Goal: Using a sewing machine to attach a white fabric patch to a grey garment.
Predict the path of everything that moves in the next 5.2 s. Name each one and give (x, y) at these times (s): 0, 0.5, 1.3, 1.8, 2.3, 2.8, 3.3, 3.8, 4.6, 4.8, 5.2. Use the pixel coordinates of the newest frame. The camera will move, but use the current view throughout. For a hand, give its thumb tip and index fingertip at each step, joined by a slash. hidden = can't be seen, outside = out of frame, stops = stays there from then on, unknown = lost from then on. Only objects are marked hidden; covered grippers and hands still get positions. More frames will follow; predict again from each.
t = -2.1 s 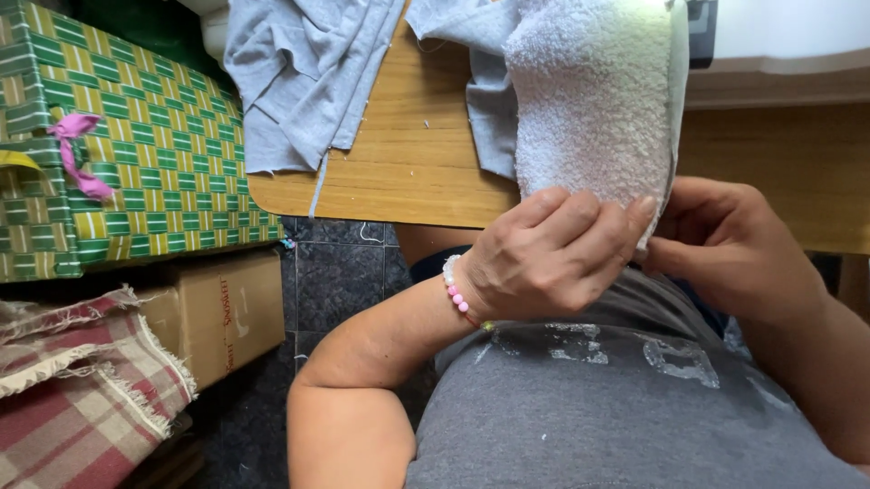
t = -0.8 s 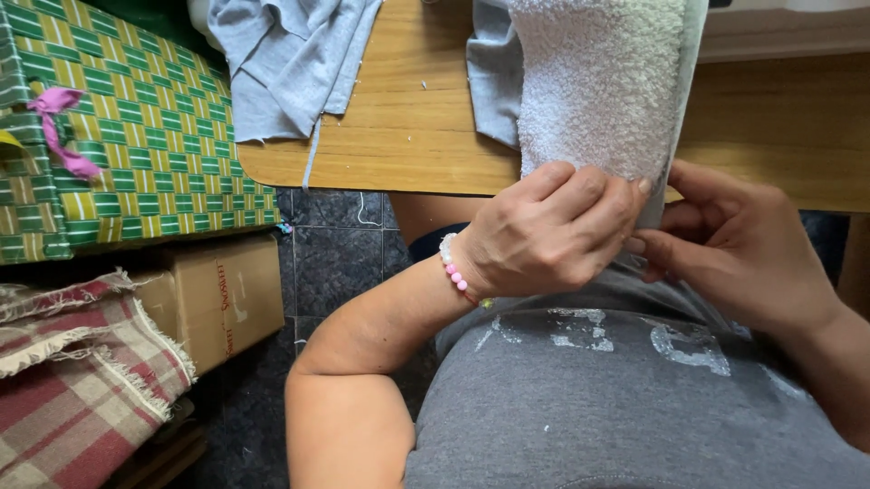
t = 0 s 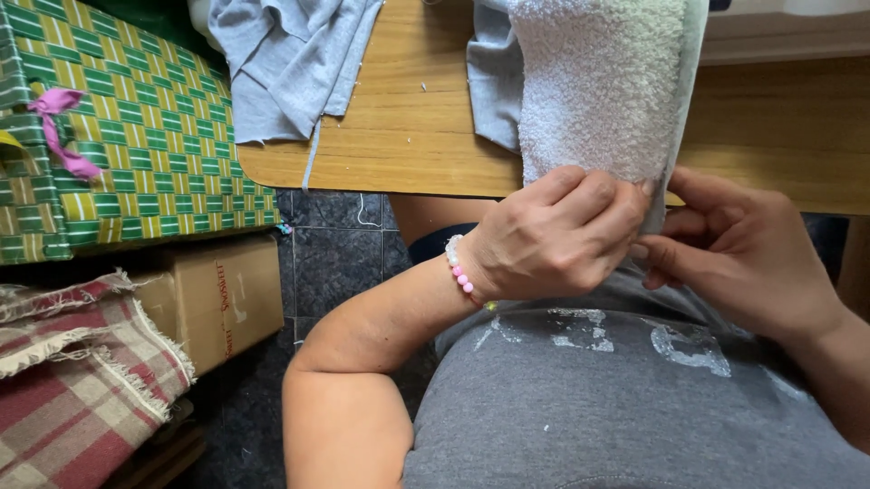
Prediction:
grey garment with white terry patch: (595, 79) (598, 80) (601, 80) (603, 79) (602, 66) (600, 46) (595, 45) (595, 40) (606, 33) stops
left hand: (641, 227)/(649, 186) (651, 217)/(662, 183) (641, 216)/(638, 204) (658, 210)/(691, 195) (677, 203)/(679, 166) (670, 173)/(670, 167) (649, 173)/(666, 157) (649, 171)/(669, 158) (635, 161)/outside (637, 158)/outside (643, 150)/outside
right hand: (633, 252)/(628, 169) (693, 196)/(644, 182) (660, 193)/(677, 251) (660, 196)/(653, 219) (655, 204)/(657, 247) (711, 50)/(701, 43) (682, 59)/(677, 60) (677, 94)/(648, 80) (704, 95)/(676, 94) (703, 88)/(676, 98) (702, 87)/(665, 103)

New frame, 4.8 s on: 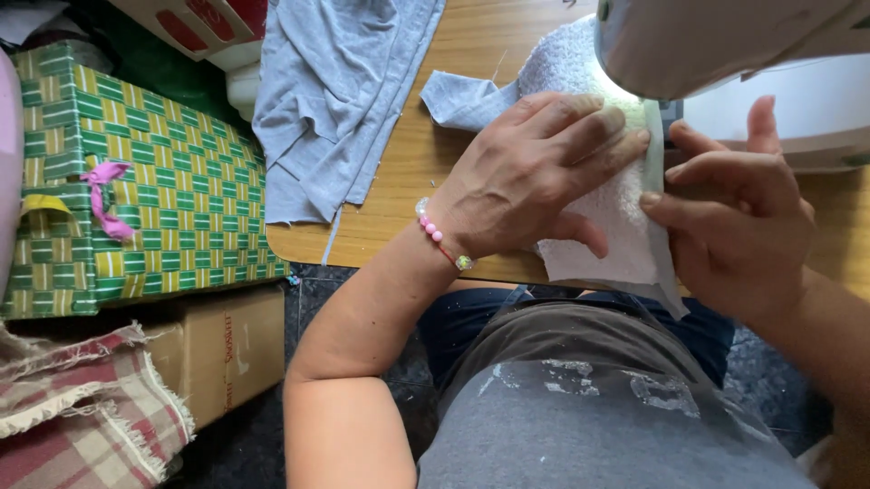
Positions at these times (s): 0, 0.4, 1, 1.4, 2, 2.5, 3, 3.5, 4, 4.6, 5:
grey garment with white terry patch: (589, 155) (588, 155) (586, 151) (583, 152) (581, 146) (578, 145) (579, 141) (576, 136) (573, 134) (573, 124) (573, 119)
left hand: (620, 255)/(642, 136) (624, 250)/(647, 135) (614, 227)/(626, 125) (580, 40)/(600, 48) (595, 40)/(592, 48) (590, 29)/(577, 41) (588, 23)/(592, 36) (602, 23)/(580, 26) (607, 1)/(581, 13) outside/(588, 4) outside/(580, 7)
right hand: (670, 205)/(648, 211) (669, 204)/(640, 214) (659, 219)/(637, 210) (649, 215)/(630, 202) (644, 212)/(629, 203) (641, 208)/(627, 199) (642, 200)/(631, 193) (642, 197)/(629, 181) (640, 191)/(632, 172) (655, 176)/(625, 166) (657, 171)/(635, 153)

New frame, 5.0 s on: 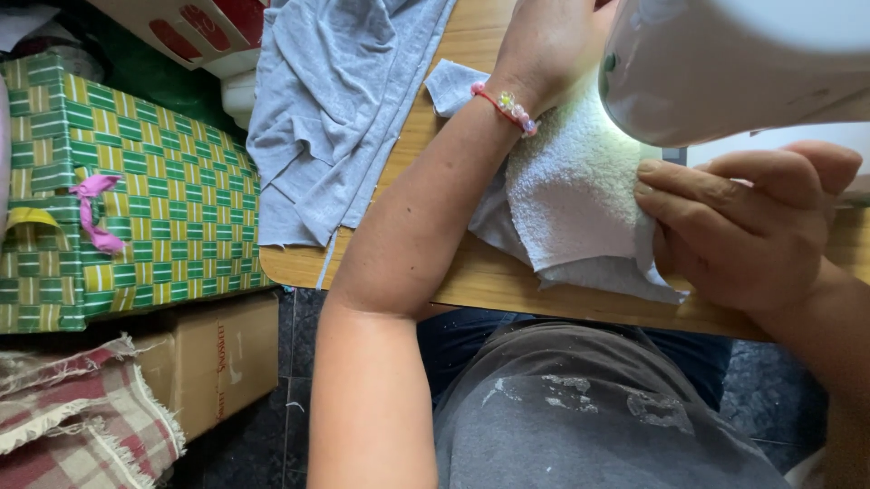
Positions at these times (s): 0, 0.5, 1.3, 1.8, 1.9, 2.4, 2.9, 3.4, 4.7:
grey garment with white terry patch: (578, 151) (575, 145) (576, 137) (573, 135) (575, 133) (573, 131) (575, 166) (577, 183) (583, 182)
left hand: (628, 3)/(585, 36) (547, 63)/(519, 87) (507, 113)/(484, 135) (559, 49)/(527, 82) (587, 11)/(550, 50) (580, 7)/(542, 49) (620, 256)/(639, 233) (637, 284)/(640, 266) (643, 296)/(646, 267)
right hand: (665, 212)/(642, 190) (681, 189)/(638, 184) (690, 181)/(640, 170) (685, 195)/(645, 162) (685, 195)/(647, 159) (691, 200)/(653, 149) (632, 265)/(690, 213) (638, 292)/(622, 259) (647, 317)/(645, 242)

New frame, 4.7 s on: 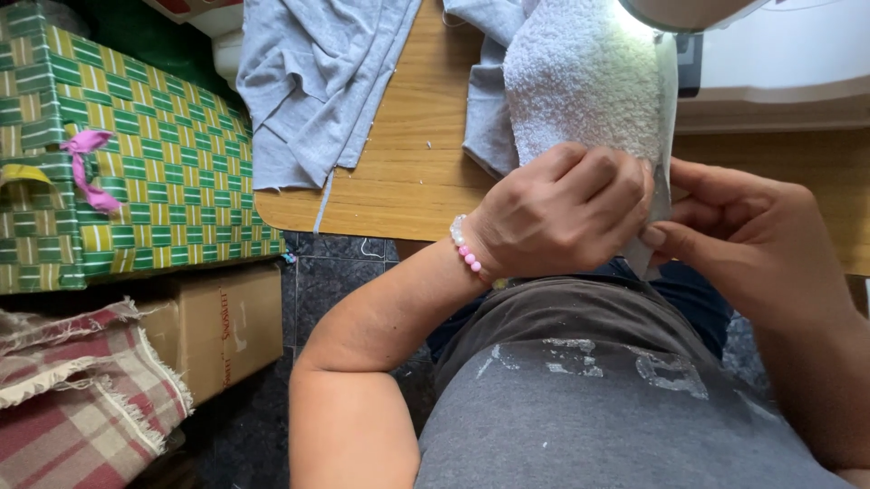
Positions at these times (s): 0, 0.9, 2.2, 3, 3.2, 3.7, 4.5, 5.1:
grey garment with white terry patch: (582, 88) (583, 83) (579, 79) (575, 72) (575, 69) (590, 62) (585, 57) (582, 57)
left hand: (642, 191)/(646, 167) (648, 188)/(639, 167) (658, 184)/(663, 151) (639, 152)/(654, 146) (635, 154)/(654, 146) (561, 72)/(591, 47) outside outside
right hand: (646, 238)/(647, 163) (687, 188)/(664, 160) (656, 174)/(662, 192) (658, 107)/(653, 94) (678, 128)/(646, 104) (644, 151)/(625, 138) (650, 137)/(621, 130) (656, 132)/(622, 130)

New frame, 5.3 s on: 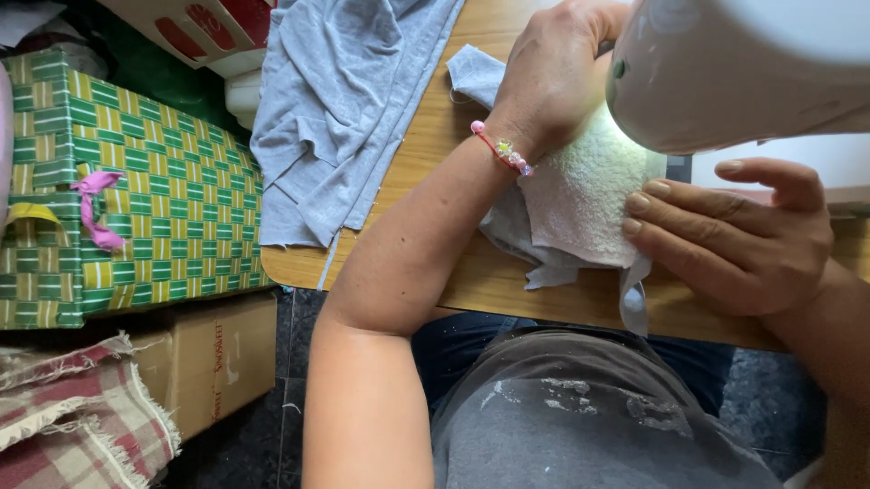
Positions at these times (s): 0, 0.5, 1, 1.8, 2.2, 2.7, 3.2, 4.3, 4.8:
grey garment with white terry patch: (587, 153) (588, 154) (591, 152) (587, 137) (584, 133) (581, 127) (579, 123) (596, 134) (586, 140)
left hand: (618, 59)/(618, 76) (620, 61)/(622, 76) (635, 43)/(628, 74) (639, 29)/(600, 51) (659, 5)/(647, 51) (642, 7)/(593, 20) outside/(592, 16) (569, 61)/(593, 61) (594, 111)/(638, 74)
right hand: (661, 231)/(625, 224) (671, 239)/(628, 225) (665, 235)/(627, 221) (659, 229)/(627, 211) (656, 219)/(629, 207) (660, 207)/(629, 204) (655, 218)/(630, 200) (648, 206)/(644, 190) (643, 206)/(644, 183)

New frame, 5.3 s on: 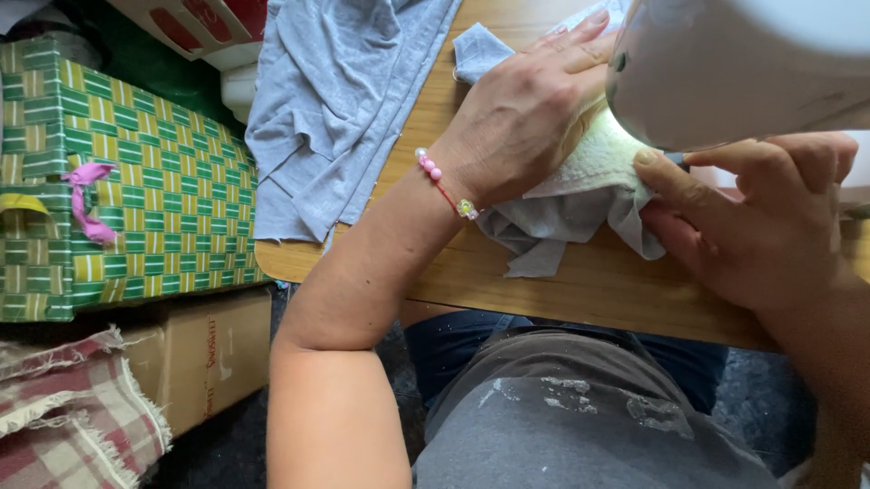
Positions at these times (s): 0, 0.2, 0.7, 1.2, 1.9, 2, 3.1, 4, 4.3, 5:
grey garment with white terry patch: (589, 129) (590, 126) (584, 118) (578, 109) (576, 109) (577, 108) (578, 105) (588, 114) stops
left hand: (580, 92)/(638, 57) (573, 90)/(636, 51) (613, 118)/(604, 123) (629, 181)/(626, 142) (632, 189)/(612, 139) (633, 189)/(613, 137) (620, 195)/(622, 128) (625, 206)/(646, 147) (634, 220)/(645, 147) (629, 212)/(644, 161)
right hand: (646, 200)/(649, 172) (650, 200)/(650, 168) (658, 204)/(652, 166) (650, 198)/(650, 168) (675, 203)/(648, 161) (674, 205)/(649, 159) (685, 215)/(663, 172) (678, 213)/(705, 217) (667, 231)/(703, 209) (656, 233)/(685, 240)

